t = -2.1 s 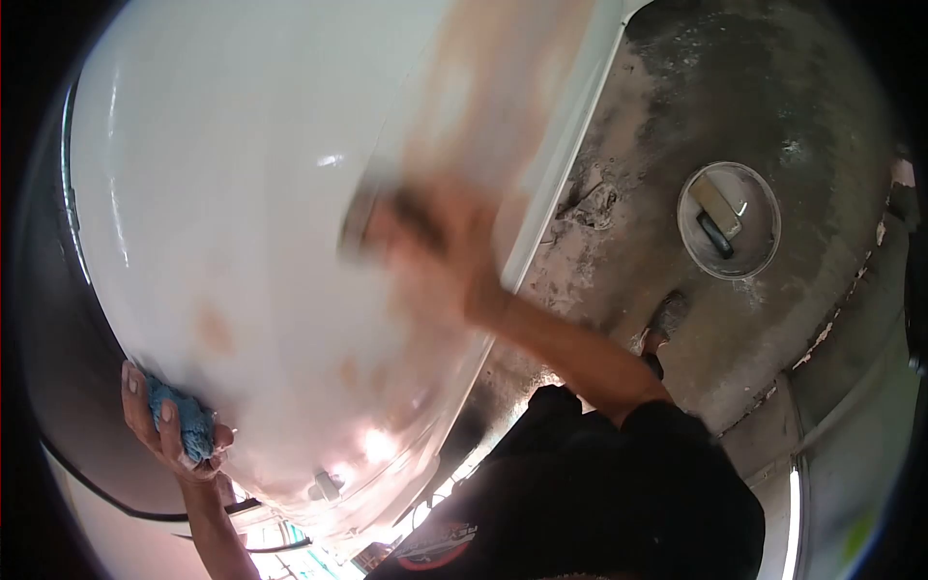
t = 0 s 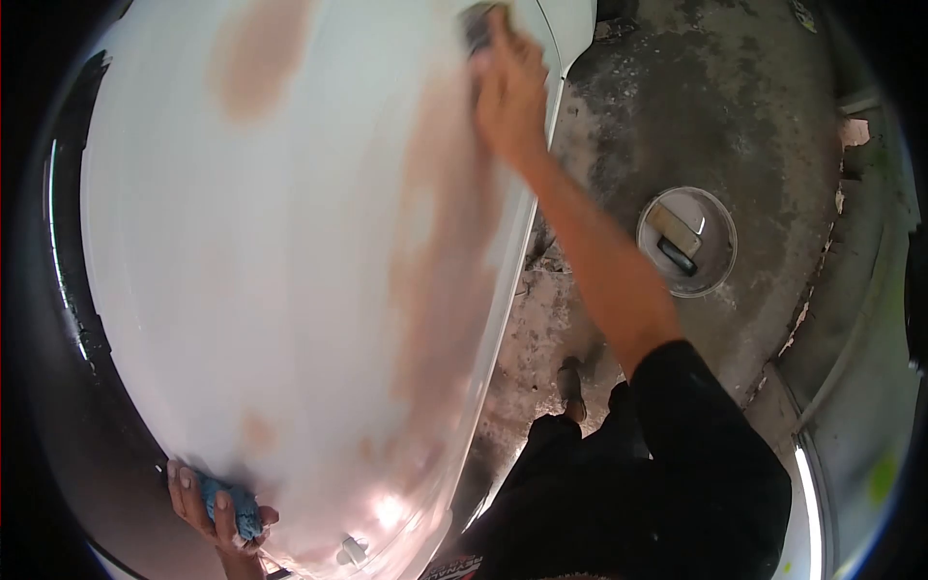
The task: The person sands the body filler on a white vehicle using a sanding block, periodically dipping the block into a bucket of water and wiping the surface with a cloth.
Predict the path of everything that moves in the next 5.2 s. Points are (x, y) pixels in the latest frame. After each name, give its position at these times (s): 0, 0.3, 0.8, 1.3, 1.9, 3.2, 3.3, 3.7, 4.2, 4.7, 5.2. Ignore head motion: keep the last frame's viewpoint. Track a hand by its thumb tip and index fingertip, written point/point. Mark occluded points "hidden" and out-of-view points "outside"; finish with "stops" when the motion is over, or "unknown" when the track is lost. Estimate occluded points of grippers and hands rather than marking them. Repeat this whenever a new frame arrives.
sanding block wrapped in dark sandpaper: (486, 38) (394, 215) (437, 186) (473, 123) (530, 55) hidden hidden (410, 474) (431, 344) (415, 346) (397, 358)
blue cloth: (231, 507) (233, 509) (231, 506) (230, 506) (230, 504) (238, 506) (223, 502) (226, 507) (232, 512) (242, 523) (243, 525)
left hand: (269, 519)/(215, 488) (268, 519)/(214, 489) (268, 519)/(214, 489) (269, 518)/(215, 490) (261, 517)/(211, 492) (259, 513)/(202, 481) (242, 508)/(187, 478) (236, 477)/(201, 456) (255, 506)/(212, 495) (271, 519)/(223, 507) (274, 521)/(226, 511)
right hand: (479, 68)/(484, 26) (428, 190)/(420, 138) (453, 181)/(458, 127) (477, 132)/(492, 81) (522, 73)/(532, 48) (505, 102)/(518, 68) (493, 133)/(504, 96) (413, 472)/(407, 472) (422, 365)/(429, 337) (405, 369)/(408, 338) (399, 383)/(405, 350)

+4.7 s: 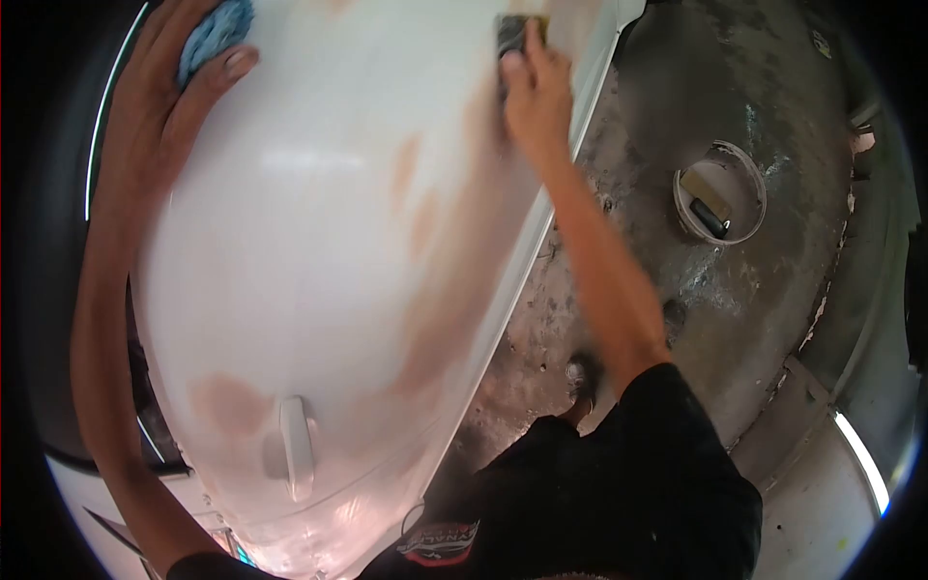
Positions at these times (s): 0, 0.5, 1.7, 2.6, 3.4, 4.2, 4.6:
sanding block wrapped in dark sandpaper: (519, 46) (504, 40) hidden outside outside outside outside
blue cloth: (216, 38) (214, 39) (228, 22) stops
left hand: (256, 53)/outside (257, 58)/outside (238, 59)/outside (238, 65)/outside stops
right hand: (495, 79)/(513, 42) (487, 80)/(509, 44) outside outside outside outside outside

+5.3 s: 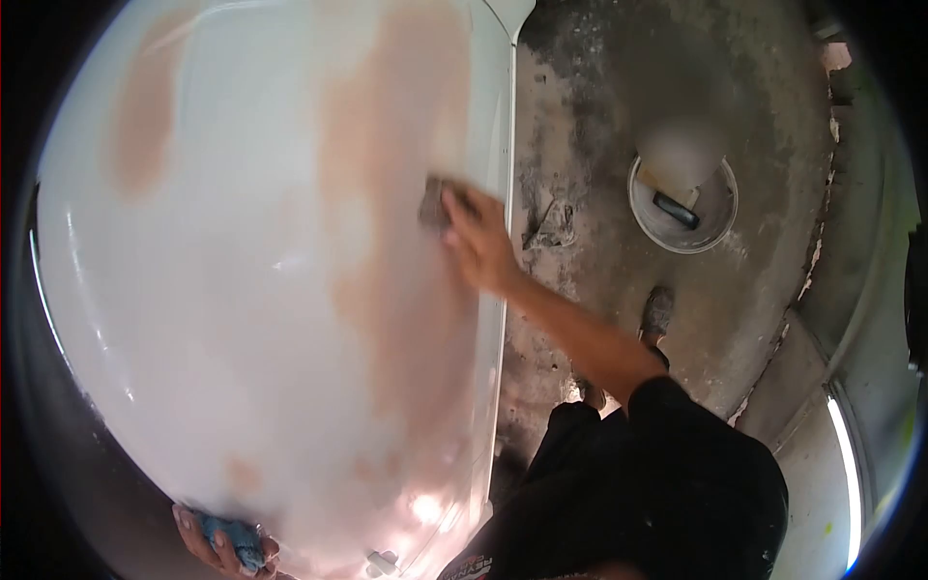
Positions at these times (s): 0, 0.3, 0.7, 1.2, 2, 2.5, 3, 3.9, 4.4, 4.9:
sanding block wrapped in dark sandpaper: (442, 203) (457, 71) hidden hidden (460, 199) (456, 329) (459, 390) (464, 461) (441, 450) (427, 399)
blue cloth: (232, 538) (231, 535) (229, 535) (230, 527) (235, 533) (242, 531) (247, 539) (258, 553) (230, 543) (212, 530)
left hand: (265, 553)/(210, 531) (262, 548)/(205, 526) (257, 549)/(201, 524) (265, 548)/(206, 524) (265, 547)/(207, 523) (266, 541)/(204, 514) (272, 542)/(204, 527) (284, 554)/(214, 539) (254, 533)/(199, 527) (235, 529)/(173, 510)
right hand: (447, 229)/(442, 190) (460, 95)/(455, 58) (467, 103)/(462, 69) (467, 69)/(467, 41) (461, 209)/(461, 168) (460, 341)/(461, 317) (484, 265)/(490, 229) (466, 464)/(463, 460) (445, 440)/(438, 425) (431, 388)/(424, 362)

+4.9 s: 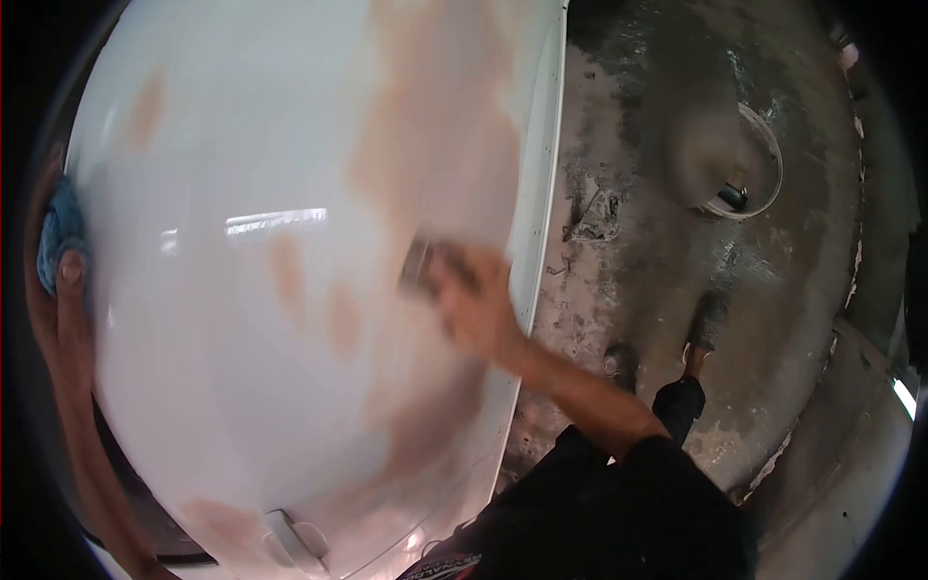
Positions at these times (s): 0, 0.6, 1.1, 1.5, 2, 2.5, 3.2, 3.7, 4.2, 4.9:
sanding block wrapped in dark sandpaper: (431, 268) (422, 166) (466, 76) (386, 264) (365, 225) (327, 204) outside (494, 0) (484, 68) (521, 24)
blue cloth: (61, 236) (66, 206) (69, 197) (70, 188) (74, 184) hidden hidden hidden (87, 135) (92, 138)
right hand: (439, 246)/(438, 212) (431, 197)/(413, 155) (479, 111)/(474, 69) (404, 263)/(383, 231) (384, 230)/(368, 193) (353, 238)/(325, 191) outside (494, 18)/outside (488, 102)/(489, 68) (515, 46)/(522, 21)

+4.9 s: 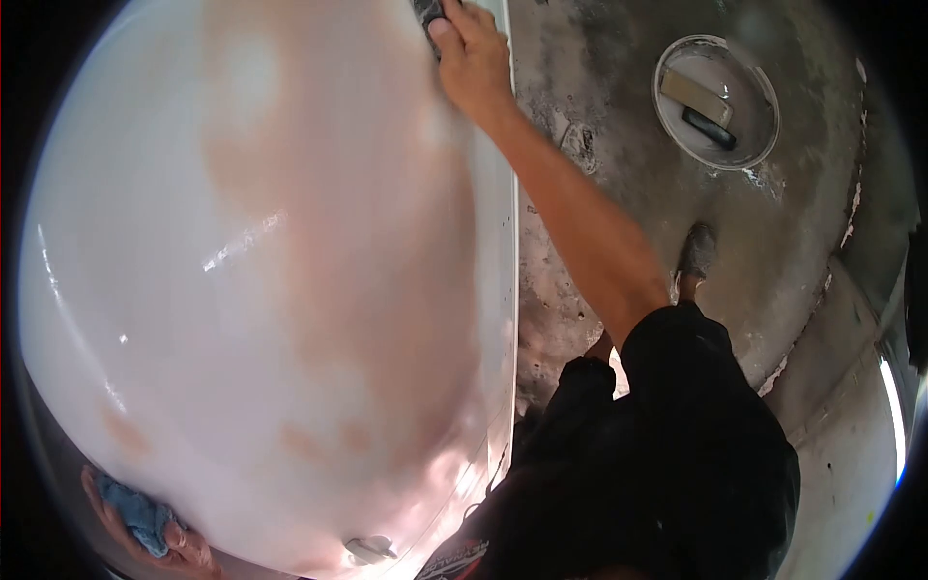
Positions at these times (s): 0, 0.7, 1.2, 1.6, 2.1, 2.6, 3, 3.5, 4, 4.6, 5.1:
sanding block wrapped in dark sandpaper: (432, 17) (600, 92) (758, 263) (768, 275) (776, 210) (751, 168) (792, 170) (849, 142) (821, 137) (869, 191) (822, 119)
blue cloth: (138, 513) (134, 531) (424, 271) (478, 367) (670, 154) (715, 147) (738, 106) (769, 73) (769, 73) hidden hidden
left hand: (167, 534)/(102, 492) (141, 475)/(88, 463) (461, 288)/(471, 256) (506, 388)/(503, 371) (690, 167)/(666, 138) (734, 119)/(720, 122) (760, 106)/(723, 97) unknown
right hand: (431, 52)/(433, 12) (601, 94)/(601, 72) (761, 257)/(762, 243) (772, 268)/(769, 257) (791, 202)/(773, 191) (757, 155)/(745, 149) (796, 151)/(784, 147) (850, 122)/(836, 117) (816, 118)/(803, 107) (876, 172)/(854, 140) (824, 105)/(787, 77)

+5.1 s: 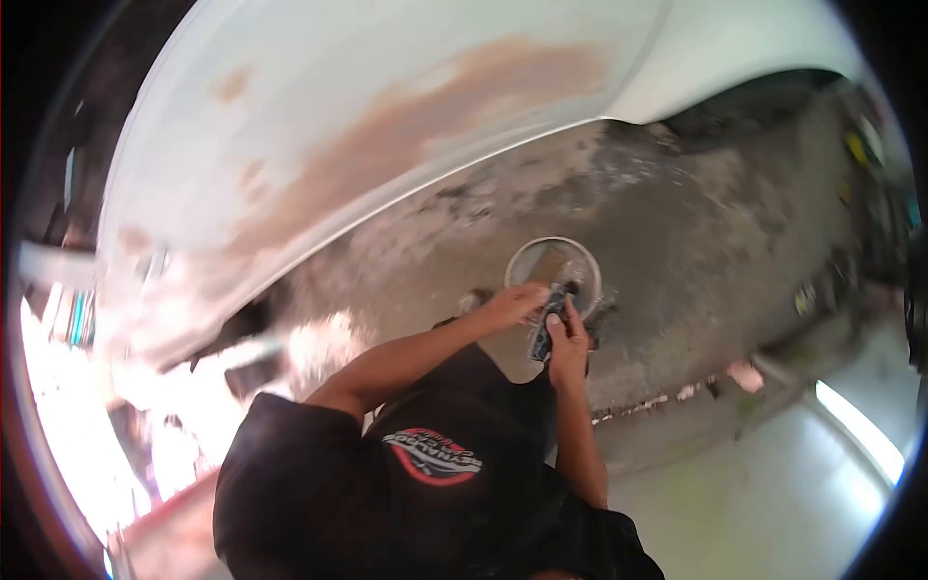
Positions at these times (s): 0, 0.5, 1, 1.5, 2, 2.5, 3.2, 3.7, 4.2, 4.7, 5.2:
sanding block wrapped in dark sandpaper: (550, 322) (589, 333) (610, 325) (609, 326) (624, 293) (775, 203) hidden hidden hidden hidden hidden
blue cloth: hidden hidden hidden (558, 293) (626, 274) (760, 181) hidden hidden hidden hidden hidden
left hand: (544, 297)/(548, 290) (580, 322)/(578, 323) (572, 297)/(570, 289) (549, 316)/(549, 313) (609, 289)/(610, 285) (751, 164)/(734, 149) unknown
right hand: (553, 318)/(560, 299) (590, 333)/(592, 325) (610, 316)/(609, 320) (608, 315)/(611, 315) (624, 279)/(620, 270) (780, 178)/(764, 169) unknown

